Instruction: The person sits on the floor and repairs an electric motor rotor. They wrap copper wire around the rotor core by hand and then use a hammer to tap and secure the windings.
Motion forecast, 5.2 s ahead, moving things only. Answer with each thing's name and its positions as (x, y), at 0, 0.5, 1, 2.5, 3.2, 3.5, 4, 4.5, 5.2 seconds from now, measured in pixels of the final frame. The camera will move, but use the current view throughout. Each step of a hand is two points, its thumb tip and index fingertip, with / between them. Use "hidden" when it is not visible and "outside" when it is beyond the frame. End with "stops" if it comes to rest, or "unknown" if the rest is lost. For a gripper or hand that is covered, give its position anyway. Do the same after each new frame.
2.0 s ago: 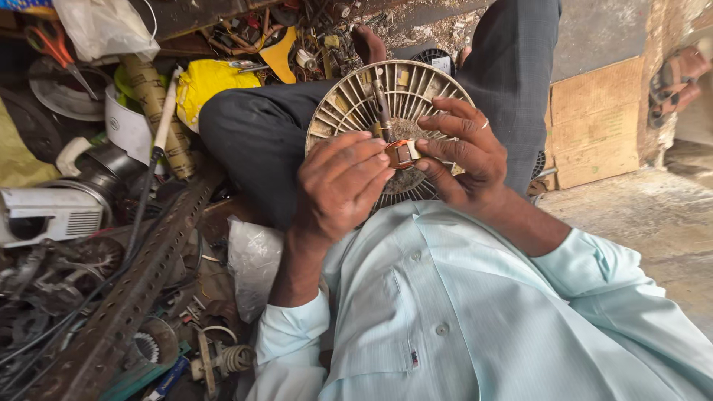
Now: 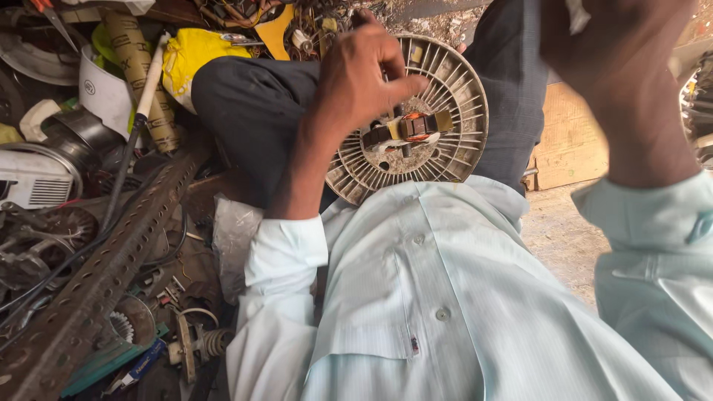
motor rotor with copper windings: (403, 129) (404, 135) (411, 138) (407, 139) (408, 140) (405, 140) (414, 140) (410, 137) (407, 140)
left hand: (412, 67)/(390, 67) (400, 95)/(393, 87) (409, 164)/(407, 161) (395, 90)/(387, 88) (425, 106)/(411, 98) (428, 184)/(422, 182) (413, 98)/(407, 94) (436, 91)/(418, 81) (419, 95)/(405, 89)
right hand: (552, 4)/(559, 18) (441, 227)/(442, 216) (408, 94)/(398, 86) (456, 230)/(455, 225) (465, 158)/(445, 152) (442, 140)/(421, 127) (453, 227)/(461, 217) (485, 90)/(473, 73) (474, 98)/(458, 93)

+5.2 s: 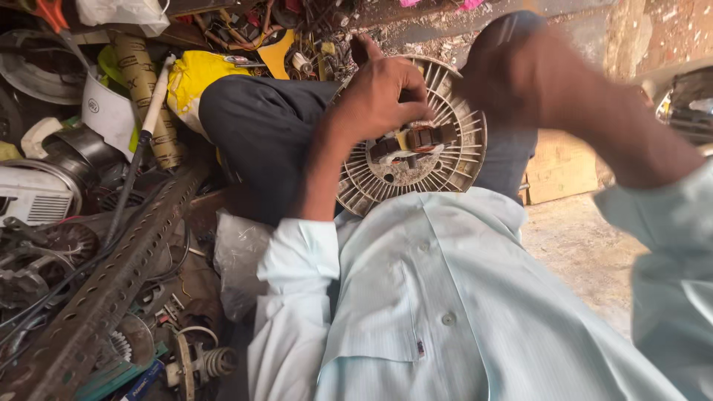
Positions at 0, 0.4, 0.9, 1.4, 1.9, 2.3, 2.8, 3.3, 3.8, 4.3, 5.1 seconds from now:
left hand: (422, 97)/(408, 92) (428, 182)/(422, 175) (434, 175)/(436, 164) (429, 104)/(412, 97) (416, 143)/(403, 141) (397, 111)/(396, 105) (429, 81)/(419, 77) (415, 108)/(400, 104) (413, 160)/(404, 158) (421, 183)/(419, 176) (404, 144)/(392, 135)
right hand: (474, 101)/(458, 96) (437, 147)/(418, 142) (430, 121)/(429, 110) (468, 88)/(474, 79) (427, 80)/(421, 74) (453, 218)/(451, 209) (474, 140)/(470, 133) (442, 64)/(439, 55) (422, 100)/(418, 97) (447, 180)/(446, 169) (410, 78)/(399, 71)

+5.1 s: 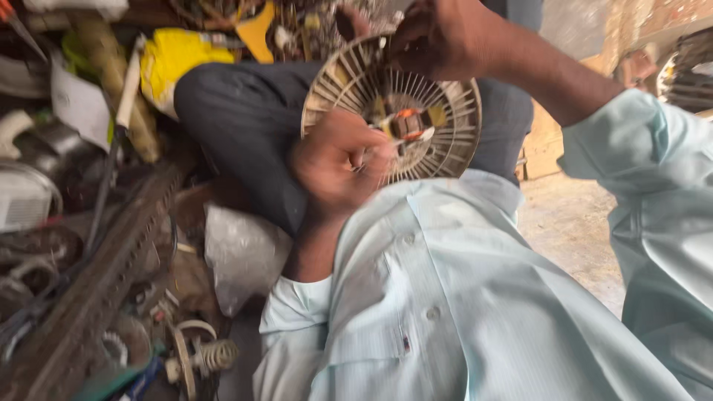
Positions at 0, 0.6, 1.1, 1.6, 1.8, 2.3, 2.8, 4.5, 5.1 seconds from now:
motor rotor with copper windings: (399, 126) (398, 134) (401, 137) (395, 140) (397, 136) (396, 132) (387, 144) (396, 135) (401, 131)
left hand: (388, 144)/(376, 134) (400, 156)/(394, 160) (381, 137)/(380, 125) (411, 108)/(395, 98) (413, 181)/(408, 173) (387, 93)/(379, 87) (387, 91)/(373, 87) (410, 95)/(391, 88) (391, 138)/(389, 125)
right hand: (395, 69)/(383, 62) (408, 103)/(391, 104) (435, 198)/(430, 192) (470, 157)/(483, 155) (443, 180)/(438, 166) (455, 198)/(452, 197) (445, 77)/(437, 66) unknown

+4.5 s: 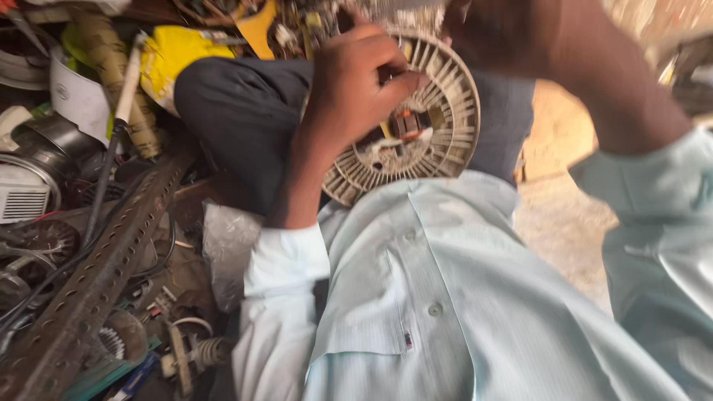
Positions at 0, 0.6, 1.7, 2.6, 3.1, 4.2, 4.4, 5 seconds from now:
motor rotor with copper windings: (399, 125) (404, 119) (400, 97) (411, 106) (399, 123) (406, 118) (399, 124) (401, 122)
left hand: (414, 83)/(395, 76) (394, 127)/(392, 113) (398, 121)/(391, 102) (401, 115)/(402, 107) (410, 80)/(392, 77) (419, 163)/(418, 154) (389, 118)/(378, 112) (405, 159)/(403, 149)

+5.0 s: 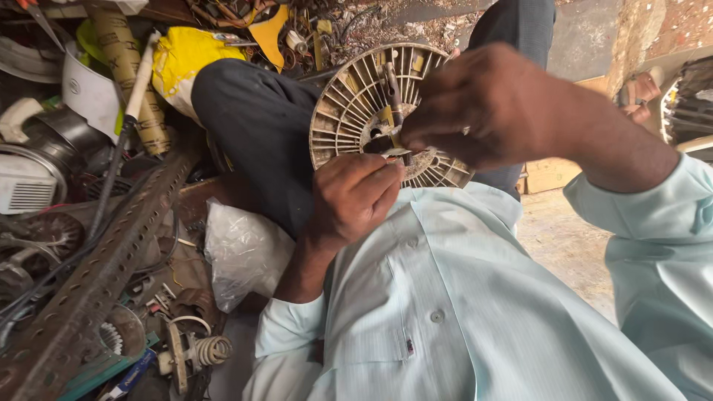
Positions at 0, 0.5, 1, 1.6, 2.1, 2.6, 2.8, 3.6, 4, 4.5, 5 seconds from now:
motor rotor with copper windings: (397, 144) (398, 153) (395, 150) (404, 118) (407, 140) (389, 157) (389, 149) (386, 143) (392, 139) (392, 150) (384, 144)
left hand: (402, 179)/(400, 170) (418, 120)/(398, 114) (405, 187)/(395, 180) (424, 161)/(400, 97) (411, 169)/(383, 107) (390, 130)/(378, 129) (393, 120)/(384, 118) (374, 115)/(361, 117) (389, 177)/(382, 170) (399, 117)/(381, 113) (394, 179)/(389, 173)
right hand: (417, 141)/(402, 132) (456, 101)/(454, 96) (400, 127)/(396, 119) (459, 72)/(466, 71) (417, 95)/(401, 78) (417, 91)/(413, 81) (446, 149)/(435, 145) (428, 68)/(424, 59) (442, 220)/(430, 209) (441, 88)/(429, 79) (400, 120)/(408, 106)

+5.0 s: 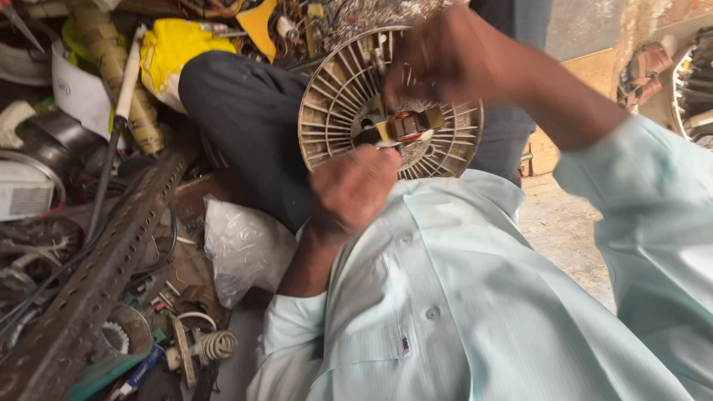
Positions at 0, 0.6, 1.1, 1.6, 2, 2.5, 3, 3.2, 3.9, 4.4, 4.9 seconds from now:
motor rotor with copper windings: (396, 127) (393, 108) (394, 104) (392, 113) (406, 117) (410, 99) (397, 110) (392, 113) (399, 105) (397, 120) (396, 97)
left hand: (405, 164)/(400, 159) (401, 151)/(393, 128) (405, 59)/(388, 49) (406, 65)/(384, 61) (415, 135)/(403, 135) (421, 127)/(410, 116) (422, 82)/(397, 73) (426, 173)/(420, 159) (411, 140)/(408, 126) (416, 74)/(402, 62) (393, 76)/(384, 73)
right hand: (412, 101)/(422, 86) (448, 170)/(430, 161) (474, 148)/(479, 147) (436, 59)/(421, 47) (417, 90)/(417, 72) (473, 174)/(463, 166) unknown

